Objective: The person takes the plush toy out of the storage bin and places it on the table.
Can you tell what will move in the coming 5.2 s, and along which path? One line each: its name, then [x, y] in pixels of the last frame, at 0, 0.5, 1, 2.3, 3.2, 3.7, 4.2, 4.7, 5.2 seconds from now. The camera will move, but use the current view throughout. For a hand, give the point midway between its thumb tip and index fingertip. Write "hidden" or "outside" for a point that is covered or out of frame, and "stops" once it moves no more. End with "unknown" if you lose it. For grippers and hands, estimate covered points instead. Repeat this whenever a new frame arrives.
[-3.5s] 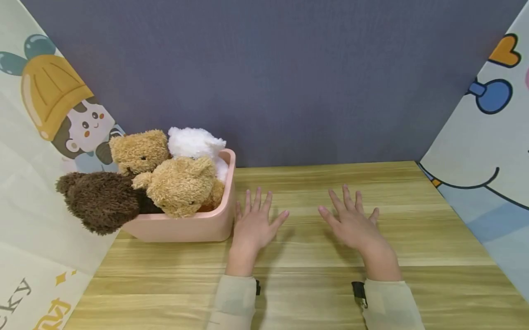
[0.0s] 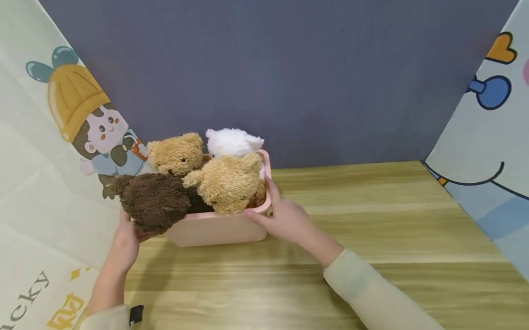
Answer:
pink plastic storage bin: [211, 218] [200, 220] [199, 217] [206, 218] stops
tan teddy bear: [231, 184] [231, 184] [231, 184] [231, 184] [220, 186] [224, 179] [241, 156] [298, 111] [325, 125]
right hand: [257, 193] [259, 193] [259, 192] [217, 172] [219, 182] [226, 169] [261, 134] [344, 82] [354, 96]

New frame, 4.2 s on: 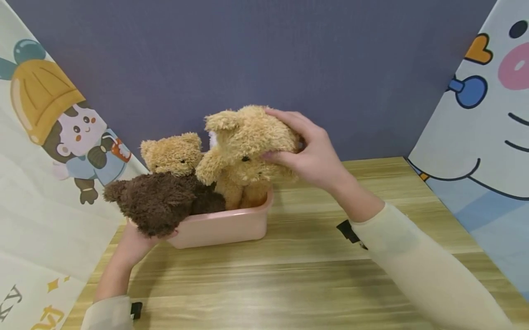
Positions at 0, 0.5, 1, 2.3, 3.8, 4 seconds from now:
tan teddy bear: [246, 156] [305, 110] [329, 124] [300, 166] [298, 159] [298, 159]
right hand: [266, 133] [353, 81] [358, 95] [308, 147] [305, 100] [300, 88]

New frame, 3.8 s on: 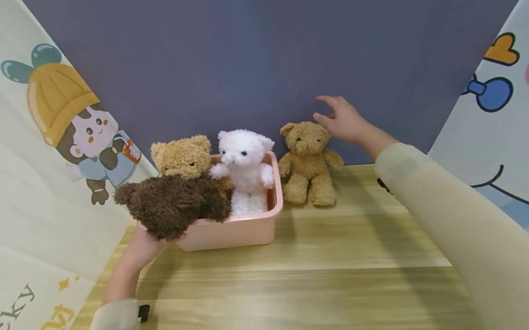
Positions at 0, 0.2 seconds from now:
right hand: [316, 102] [312, 90]

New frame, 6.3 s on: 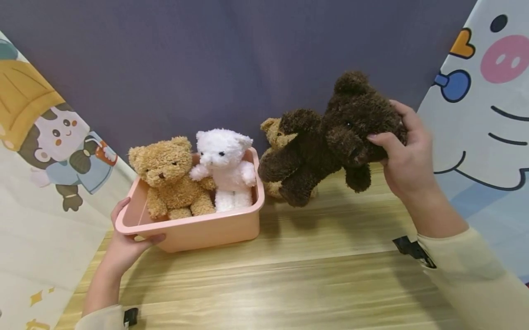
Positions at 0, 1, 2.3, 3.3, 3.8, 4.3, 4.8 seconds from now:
dark brown teddy bear: [328, 142] [314, 190] [297, 207] [295, 203] [295, 203] [296, 204] [291, 218]
right hand: [382, 117] [322, 151] [294, 168] [300, 155] [298, 150] [297, 143] [278, 126]

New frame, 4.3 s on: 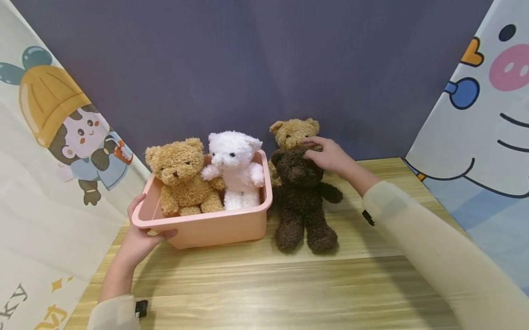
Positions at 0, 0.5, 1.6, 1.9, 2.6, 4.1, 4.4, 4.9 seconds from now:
dark brown teddy bear: [302, 199] [297, 209] stops
white teddy bear: [236, 171] [236, 171] [236, 171] [235, 173] [235, 175] [239, 160] [245, 150] [270, 122]
left hand: [158, 214] [159, 214] [154, 210] [149, 204] stops
right hand: [305, 146] [287, 129] [230, 136] [227, 141] [232, 145] [242, 124] [252, 108] [295, 78]

